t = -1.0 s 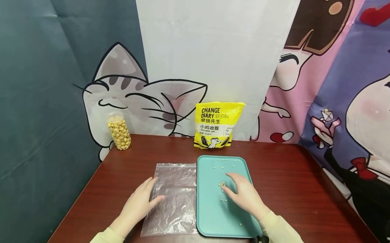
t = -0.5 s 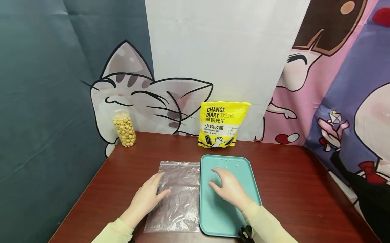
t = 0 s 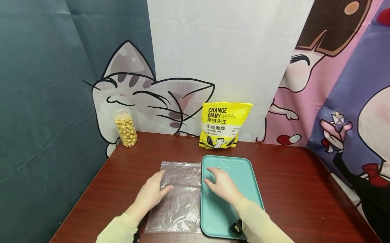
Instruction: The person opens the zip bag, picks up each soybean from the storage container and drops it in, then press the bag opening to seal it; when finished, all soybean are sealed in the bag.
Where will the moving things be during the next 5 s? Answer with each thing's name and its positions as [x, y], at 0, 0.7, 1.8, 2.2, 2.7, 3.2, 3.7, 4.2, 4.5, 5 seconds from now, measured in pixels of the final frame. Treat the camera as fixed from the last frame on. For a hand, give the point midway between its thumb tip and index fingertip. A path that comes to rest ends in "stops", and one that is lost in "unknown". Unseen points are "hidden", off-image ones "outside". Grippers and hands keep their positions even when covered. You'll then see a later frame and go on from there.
left hand: [167, 179] [171, 172] [180, 166] [180, 166] [181, 165] [179, 166] stops
right hand: [205, 175] [199, 171] [195, 169] [194, 168] [193, 169] [191, 167] [192, 166] [192, 167] [191, 169] [191, 171]

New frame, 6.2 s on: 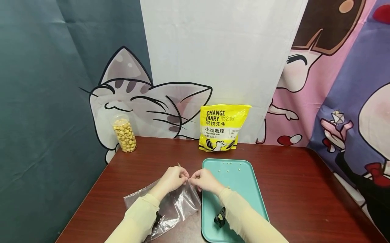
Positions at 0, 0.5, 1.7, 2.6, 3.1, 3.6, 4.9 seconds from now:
clear plastic zip bag: [165, 202] [165, 201] [162, 198] [161, 194] [160, 193] [160, 191] [164, 193]
left hand: [186, 180] [187, 174] [187, 187] [187, 190] [186, 188] [182, 188] [172, 188]
right hand: [189, 184] [190, 183] [189, 185] [191, 190] [191, 188] [194, 190] [204, 193]

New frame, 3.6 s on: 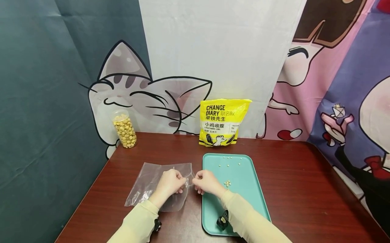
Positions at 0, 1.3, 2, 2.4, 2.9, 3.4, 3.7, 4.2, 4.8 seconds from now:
left hand: [182, 183] [173, 183] [169, 184] [174, 182] [181, 182] [188, 187] [185, 185] [185, 191] [181, 191]
right hand: [194, 185] [204, 188] [205, 188] [204, 187] [203, 181] [194, 190] [194, 196] [190, 197] [194, 198]

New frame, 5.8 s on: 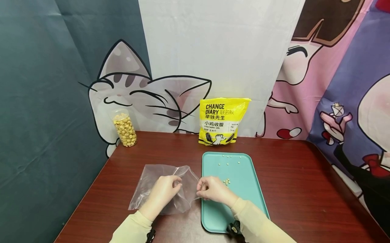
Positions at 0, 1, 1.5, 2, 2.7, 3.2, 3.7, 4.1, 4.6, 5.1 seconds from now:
clear plastic zip bag: [163, 189] [157, 192] [157, 192] [157, 194] [155, 196] [156, 197] [158, 197] stops
soybean: hidden hidden hidden [231, 202] [226, 196] [213, 191] [197, 190] [190, 194] hidden hidden
right hand: [197, 195] [207, 191] [227, 194] [231, 200] [228, 196] [214, 193] [197, 192] [190, 196] [190, 198] [195, 190]

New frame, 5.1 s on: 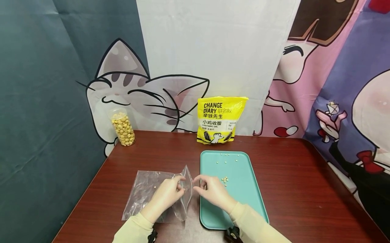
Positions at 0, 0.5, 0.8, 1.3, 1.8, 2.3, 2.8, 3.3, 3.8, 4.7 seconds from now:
soybean: [243, 217] [243, 217] [243, 217] [243, 217] [240, 216] [238, 215] [235, 214] [216, 202] [194, 193] hidden
right hand: [193, 188] [207, 192] [214, 194] [233, 206] [241, 219] [243, 221] [237, 215] [217, 204] [194, 196] [194, 192]

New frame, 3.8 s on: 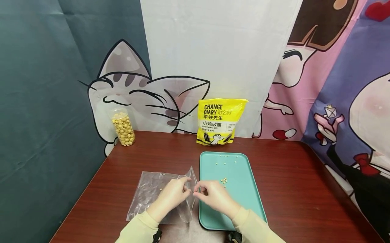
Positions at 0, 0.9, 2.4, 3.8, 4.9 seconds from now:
right hand: [194, 196] [194, 192] [222, 197] [230, 192] [193, 195]

